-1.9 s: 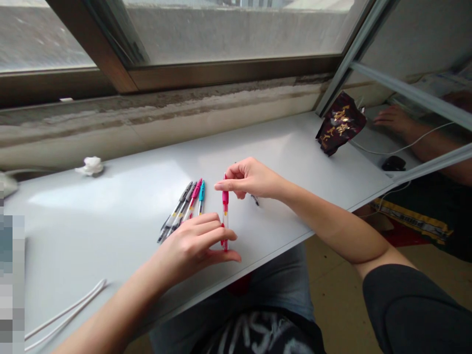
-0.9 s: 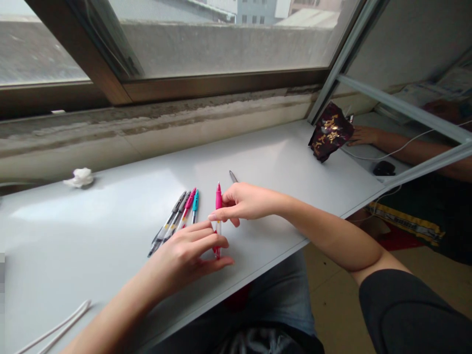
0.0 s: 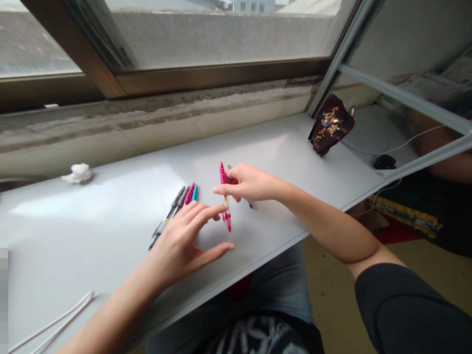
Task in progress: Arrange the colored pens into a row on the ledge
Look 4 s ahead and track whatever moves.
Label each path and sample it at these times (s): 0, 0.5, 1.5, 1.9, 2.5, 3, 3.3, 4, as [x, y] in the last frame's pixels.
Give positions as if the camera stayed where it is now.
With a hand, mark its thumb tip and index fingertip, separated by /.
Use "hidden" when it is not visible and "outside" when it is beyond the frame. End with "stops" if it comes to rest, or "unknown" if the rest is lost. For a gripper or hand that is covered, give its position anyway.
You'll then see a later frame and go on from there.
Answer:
pink gel pen: [226, 198] [236, 190] [226, 191] stops
turquoise gel pen: [195, 199] [195, 213] [224, 206] [208, 201] [202, 194] [206, 185] [208, 181] [204, 193]
left hand: [228, 236]/[227, 212] [204, 217]/[188, 227] [208, 220]/[216, 242] [200, 214]/[208, 216] [196, 210]/[203, 206] [199, 206]/[205, 200] [193, 205]/[198, 195] [196, 207]/[202, 200]
right hand: [210, 195]/[230, 197] [218, 181]/[235, 180] [207, 209]/[241, 207] [214, 186]/[232, 192] [220, 177]/[223, 164] [224, 161]/[224, 153] [230, 146]/[231, 145] [220, 183]/[219, 167]

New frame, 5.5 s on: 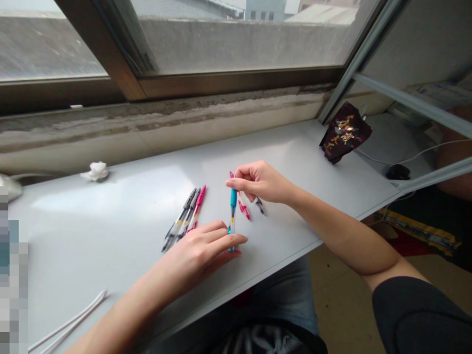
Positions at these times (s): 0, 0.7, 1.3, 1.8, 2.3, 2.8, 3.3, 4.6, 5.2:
turquoise gel pen: [233, 215] [229, 210] [229, 209] [230, 208] [231, 207] [236, 197] [239, 200] stops
pink gel pen: [197, 210] [197, 210] [197, 210] [197, 210] [197, 210] [197, 210] [199, 206] [218, 207] [214, 201]
left hand: [237, 250]/[246, 244] [234, 245]/[239, 247] [237, 246]/[241, 243] [238, 242]/[244, 240] [233, 240]/[248, 234] [215, 218]/[203, 215] [200, 211]/[192, 218] [211, 215]/[213, 222] [208, 211]/[211, 215]
right hand: [220, 188]/[242, 191] [216, 214]/[243, 211] [219, 211]/[243, 211] [217, 211]/[241, 211] [222, 205]/[240, 210] [228, 192]/[244, 197] [214, 219]/[230, 217] [228, 200]/[234, 194] [229, 184]/[234, 183]

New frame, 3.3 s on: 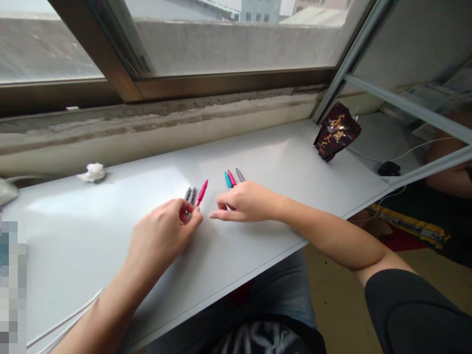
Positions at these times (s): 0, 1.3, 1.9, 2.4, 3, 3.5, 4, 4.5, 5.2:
pink gel pen: [196, 206] [214, 205] [210, 199] [217, 187] [211, 202] [210, 199] [210, 203] [210, 205] [226, 213]
left hand: [197, 210]/[190, 217] [208, 214]/[210, 221] [205, 210]/[208, 214] [208, 208]/[208, 211] [209, 210]/[209, 207] [208, 210]/[208, 207] [210, 210]/[210, 209] [211, 213]/[211, 211] [233, 248]/[234, 237]
right hand: [211, 218]/[227, 215] [224, 198]/[230, 193] [224, 183]/[230, 181] [235, 158]/[236, 150] [219, 187]/[244, 187] [222, 186]/[233, 187] [224, 182]/[240, 191] [219, 182]/[246, 196] [216, 187]/[232, 195]

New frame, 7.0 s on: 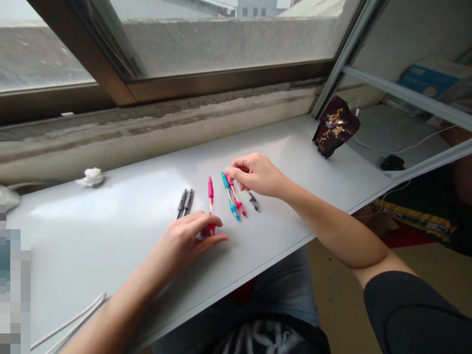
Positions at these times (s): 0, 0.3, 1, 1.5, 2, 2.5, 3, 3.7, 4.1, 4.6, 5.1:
pink gel pen: [212, 206] [213, 207] [212, 205] [223, 202] stops
gray-grip black gel pen: [187, 209] [187, 209] [187, 209] [187, 209] [193, 210] [212, 209] [210, 210] [209, 207] [215, 196] [214, 198] [209, 202]
left hand: [227, 236]/[220, 230] [228, 236]/[220, 231] [227, 235]/[220, 232] [220, 223]/[219, 197] [197, 210]/[187, 218] [210, 221]/[210, 230] [206, 217]/[198, 240] [206, 215]/[200, 234] [206, 213]/[207, 227] stops
right hand: [225, 171]/[232, 184] [224, 171]/[233, 184] [220, 178]/[234, 189] [221, 182]/[232, 191] [217, 191]/[232, 197] [206, 193]/[242, 206] [219, 197]/[235, 200] [224, 186]/[236, 191] [227, 163]/[238, 161] [228, 153]/[239, 155] [219, 183]/[227, 175]

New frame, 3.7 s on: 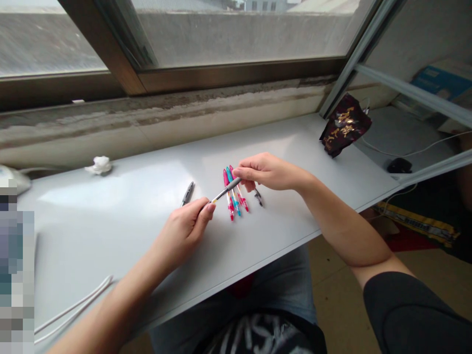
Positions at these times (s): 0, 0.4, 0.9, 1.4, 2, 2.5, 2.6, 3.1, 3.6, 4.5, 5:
gray-grip black gel pen: [218, 198] [224, 186] [223, 189] [217, 192] [218, 199] [220, 193] [218, 193] [217, 199] [221, 198] [219, 197] [216, 197]
left hand: [213, 206]/[206, 224] [213, 204]/[212, 218] [212, 204]/[214, 217] [211, 205]/[214, 215] [216, 207]/[216, 219] [215, 206]/[213, 219] [213, 205]/[211, 218] [216, 208]/[215, 223] [218, 208]/[216, 225] [214, 204]/[221, 214] [214, 207]/[219, 200]
right hand: [232, 178]/[243, 185] [237, 154]/[247, 154] [239, 145]/[248, 148] [228, 174]/[235, 168] [234, 189]/[231, 179] [234, 166]/[247, 178] [236, 172]/[237, 171] [236, 182]/[243, 177] [235, 182]/[242, 184] [230, 183]/[240, 188] [223, 175]/[250, 185]

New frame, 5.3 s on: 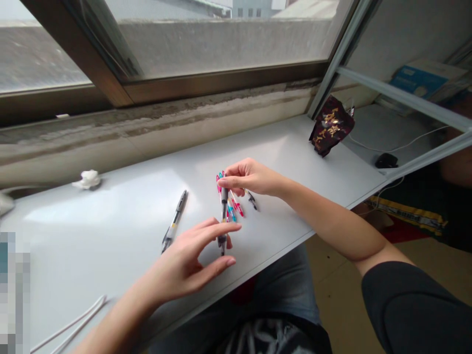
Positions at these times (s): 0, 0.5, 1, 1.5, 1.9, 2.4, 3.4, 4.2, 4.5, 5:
gray-grip black gel pen: [223, 213] [218, 214] [208, 204] [207, 203] [210, 204] [215, 199] [207, 194] [207, 193] [208, 197] [209, 189]
left hand: [229, 251]/[240, 229] [220, 237]/[229, 232] [217, 231]/[227, 222] [218, 233]/[228, 225] [216, 233]/[228, 230] [218, 232]/[229, 229] [215, 225]/[230, 217] [214, 225]/[226, 215] [215, 226]/[228, 214] [214, 228]/[233, 219]
right hand: [212, 188]/[233, 191] [208, 206]/[222, 207] [215, 197]/[232, 200] [225, 173]/[240, 181] [226, 174]/[242, 180] [227, 175]/[242, 181] [227, 177]/[242, 182] stops

